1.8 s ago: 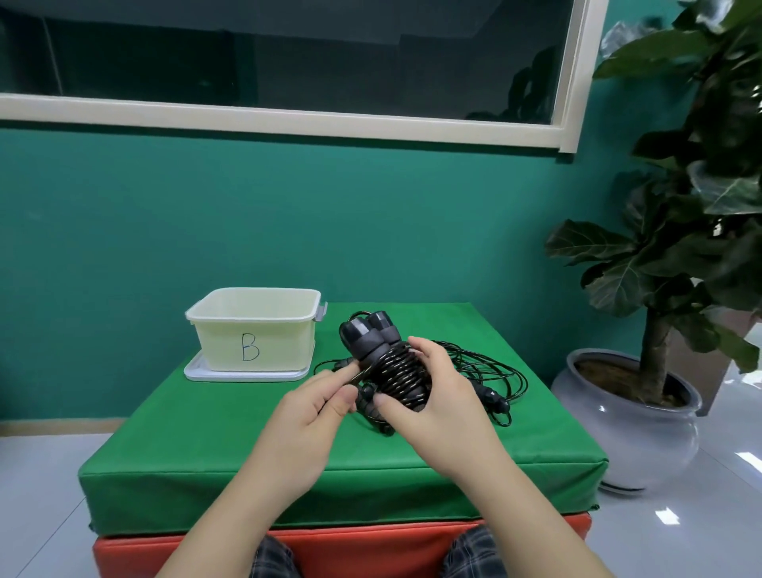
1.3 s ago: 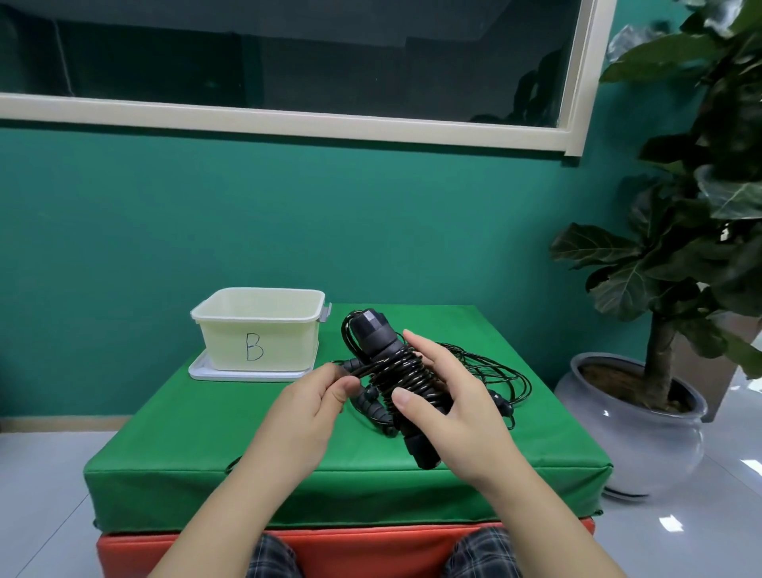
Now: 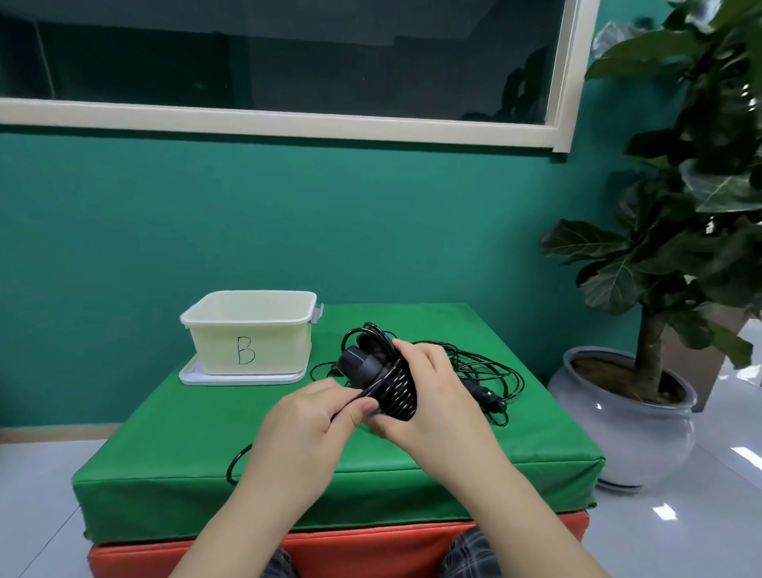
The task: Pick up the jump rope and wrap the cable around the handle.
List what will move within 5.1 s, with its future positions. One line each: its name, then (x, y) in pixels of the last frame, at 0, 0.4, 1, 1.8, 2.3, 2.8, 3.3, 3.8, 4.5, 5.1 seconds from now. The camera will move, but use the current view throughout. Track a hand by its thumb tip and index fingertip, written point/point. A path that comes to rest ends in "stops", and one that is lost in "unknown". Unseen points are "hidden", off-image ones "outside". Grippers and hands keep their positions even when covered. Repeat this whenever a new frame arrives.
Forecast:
black jump rope with foam handles: (386, 381) (394, 377) (373, 396) (387, 387) (366, 435) (336, 459) (336, 458) (328, 442) stops
left hand: (372, 402)/(371, 406) (353, 401)/(375, 400) (344, 390)/(364, 384) (362, 382)/(363, 405) (352, 383)/(336, 380) (338, 436)/(338, 421) (354, 443)/(348, 435) (340, 430)/(336, 419) (324, 410)/(321, 416) (326, 426)/(323, 426)
right hand: (356, 412)/(385, 333) (371, 399)/(398, 352) (377, 387)/(380, 337) (353, 405)/(383, 332) (342, 419)/(335, 382) (331, 431)/(333, 407) (351, 433)/(352, 402) (353, 432)/(353, 394) (342, 414)/(345, 399) (332, 415)/(331, 414)

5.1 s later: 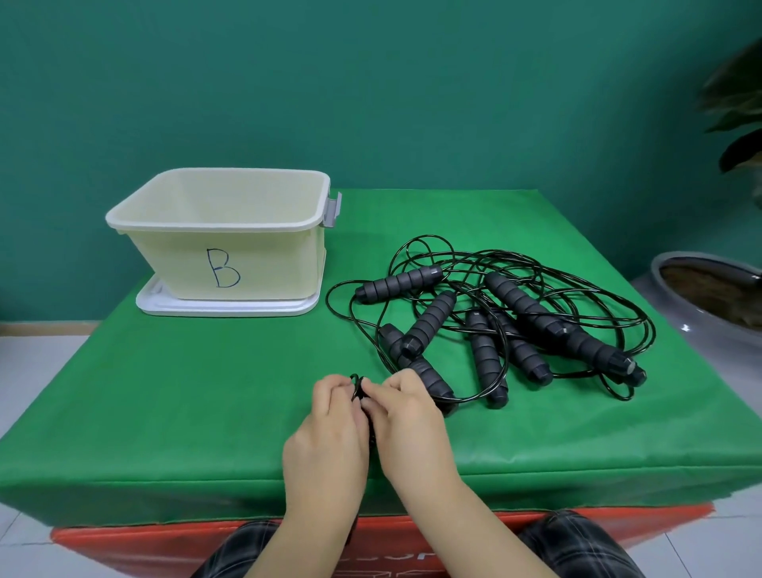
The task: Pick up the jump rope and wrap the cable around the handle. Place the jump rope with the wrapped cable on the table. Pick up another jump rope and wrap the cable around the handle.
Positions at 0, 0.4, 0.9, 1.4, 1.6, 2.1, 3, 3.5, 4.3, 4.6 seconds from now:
black jump rope with foam handles: (363, 435) (356, 437) (346, 454) (358, 408) (359, 415) (290, 393) (250, 322) stops
black jump rope with foam handles: (404, 317) (404, 317) (404, 317) (404, 317) (404, 317) (404, 317) (404, 317) (404, 317) (404, 317) (404, 300)
left hand: (354, 406)/(349, 408) (352, 411)/(353, 397) (336, 398)/(338, 402) (323, 392)/(311, 431) (351, 412)/(332, 447) (227, 367)/(246, 383) (194, 298)/(214, 310) (332, 360)/(307, 336) (348, 370)/(353, 350) (348, 373)/(352, 352)
right hand: (364, 390)/(362, 384) (346, 399)/(342, 411) (364, 409)/(355, 391) (344, 434)/(370, 373) (351, 438)/(380, 402) (342, 372)/(365, 308) (378, 377)/(389, 326) (394, 333)/(407, 308) (458, 285)/(437, 246) (446, 283)/(434, 253)

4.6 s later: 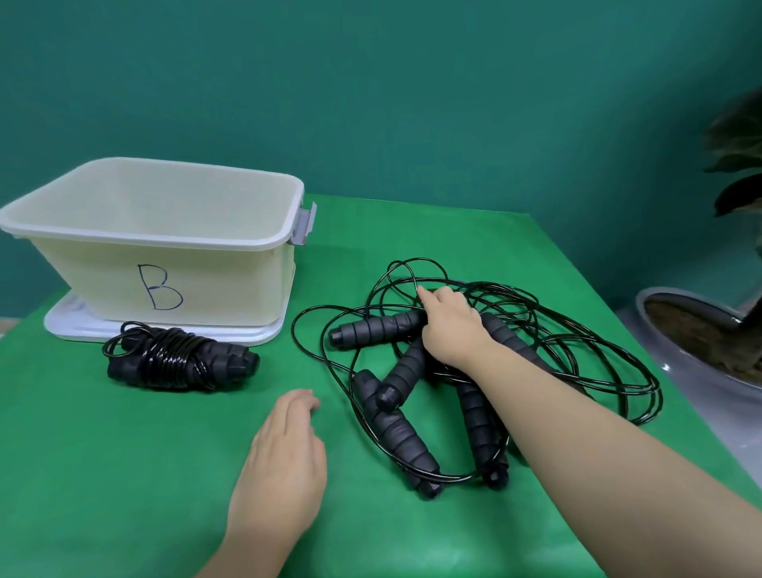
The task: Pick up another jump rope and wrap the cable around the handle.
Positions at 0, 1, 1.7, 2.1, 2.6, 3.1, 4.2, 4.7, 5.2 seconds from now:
black jump rope with foam handles: (381, 346) (384, 344) (424, 384) (451, 406) (523, 474) (546, 496) (397, 525) (396, 536) (346, 523)
left hand: (305, 435)/(313, 406) (307, 440)/(316, 413) (368, 423)/(349, 379) (444, 417)/(437, 375) (477, 374)/(443, 328) (350, 151)/(371, 198) (162, 304)/(200, 254) (167, 329)/(189, 276) (183, 387)/(200, 322)
right hand: (431, 321)/(419, 284) (441, 292)/(439, 290) (507, 367)/(490, 351) (533, 377)/(510, 338) (589, 358)/(576, 352) (660, 356)/(607, 330) (435, 481)/(443, 419) outside/(420, 510) (369, 538)/(330, 468)

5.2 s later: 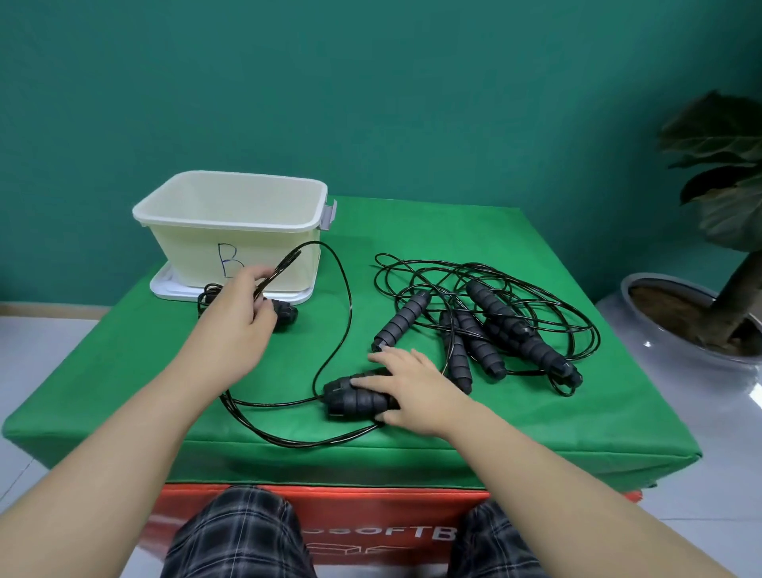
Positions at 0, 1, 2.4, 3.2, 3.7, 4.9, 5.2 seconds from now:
black jump rope with foam handles: (360, 396) (472, 293) (544, 355) (513, 456) (499, 489) (525, 372) (566, 362)
left hand: (270, 297)/(276, 265) (383, 436)/(392, 401) (388, 406)/(394, 398) (519, 469)/(507, 435) (513, 494)/(503, 420) (279, 304)/(277, 298) (217, 286)/(216, 289)
right hand: (375, 412)/(350, 371) (464, 314)/(495, 292) (518, 389)/(549, 360) (500, 498)/(518, 422) (495, 547)/(484, 464) (527, 417)/(543, 382) (552, 396)/(572, 390)

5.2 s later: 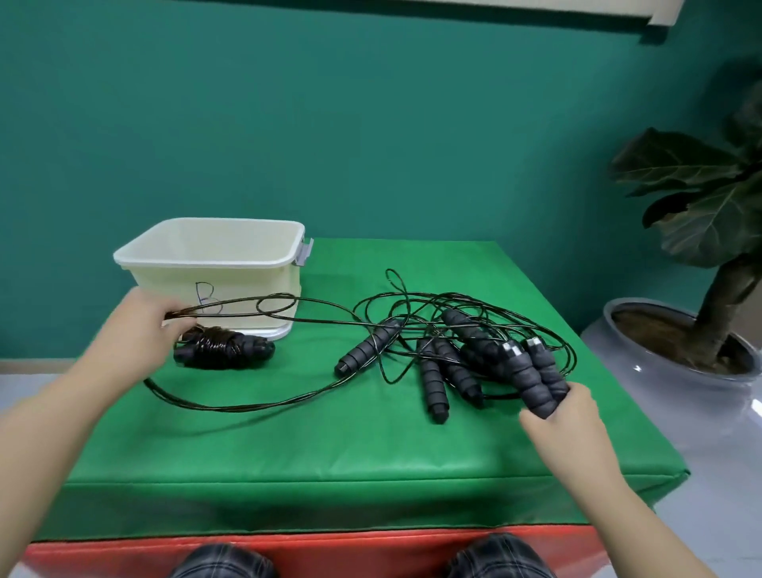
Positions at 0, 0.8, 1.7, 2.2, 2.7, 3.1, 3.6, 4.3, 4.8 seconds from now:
black jump rope with foam handles: (530, 377) (536, 380) (516, 498) (513, 506) (579, 468) (607, 467) (593, 471) (569, 468) (524, 493)
left hand: (187, 319)/(186, 323) (198, 363)/(199, 360) (487, 461)/(491, 420) (477, 478)/(426, 480) (474, 466)/(464, 426) (502, 501)/(541, 430) (535, 529)/(537, 483) (411, 456)/(399, 483) (389, 436)/(361, 443)
right hand: (525, 414)/(543, 407) (521, 416)/(544, 407) (527, 550)/(529, 451) (535, 543)/(528, 479) (553, 522)/(562, 485) (547, 476)/(541, 468) (535, 498)/(521, 492) (517, 520)/(514, 485) (507, 540)/(514, 505)

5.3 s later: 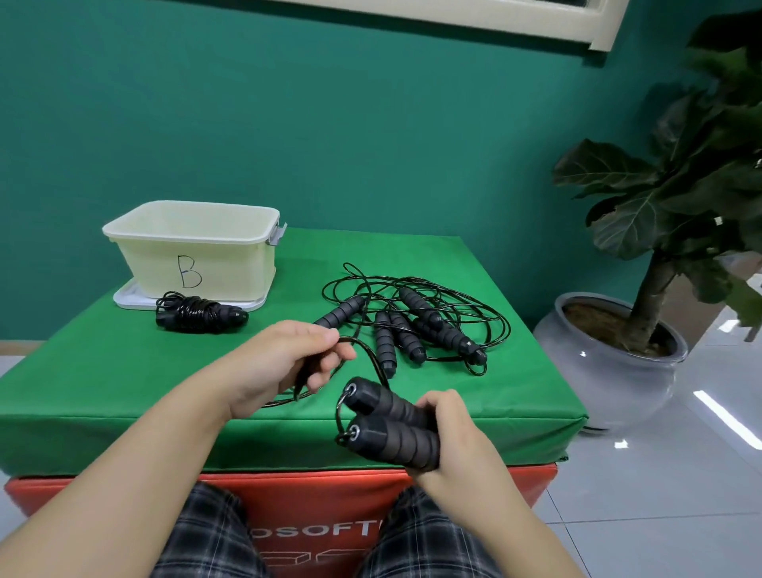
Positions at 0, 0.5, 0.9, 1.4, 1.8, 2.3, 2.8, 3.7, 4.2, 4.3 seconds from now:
black jump rope with foam handles: (393, 427) (360, 431) (384, 352) (400, 331) (406, 333) (415, 357) (414, 362) (423, 339) (415, 346) (411, 352)
left hand: (340, 334)/(352, 361) (375, 339)/(373, 375) (407, 372)/(382, 422) (392, 394)/(409, 406) (405, 396)/(424, 409) (401, 393)/(417, 398) (408, 378)/(390, 413) (386, 374)/(401, 367) (393, 359)/(391, 393) (396, 359)/(383, 399)
right hand: (405, 454)/(415, 418) (412, 479)/(406, 430) (410, 378)/(425, 352) (411, 370)/(430, 340) (413, 365)/(416, 343) (405, 404)/(418, 389) (423, 368)/(445, 346) (419, 377)/(435, 334) (427, 362)/(436, 348) (435, 350)/(450, 336)

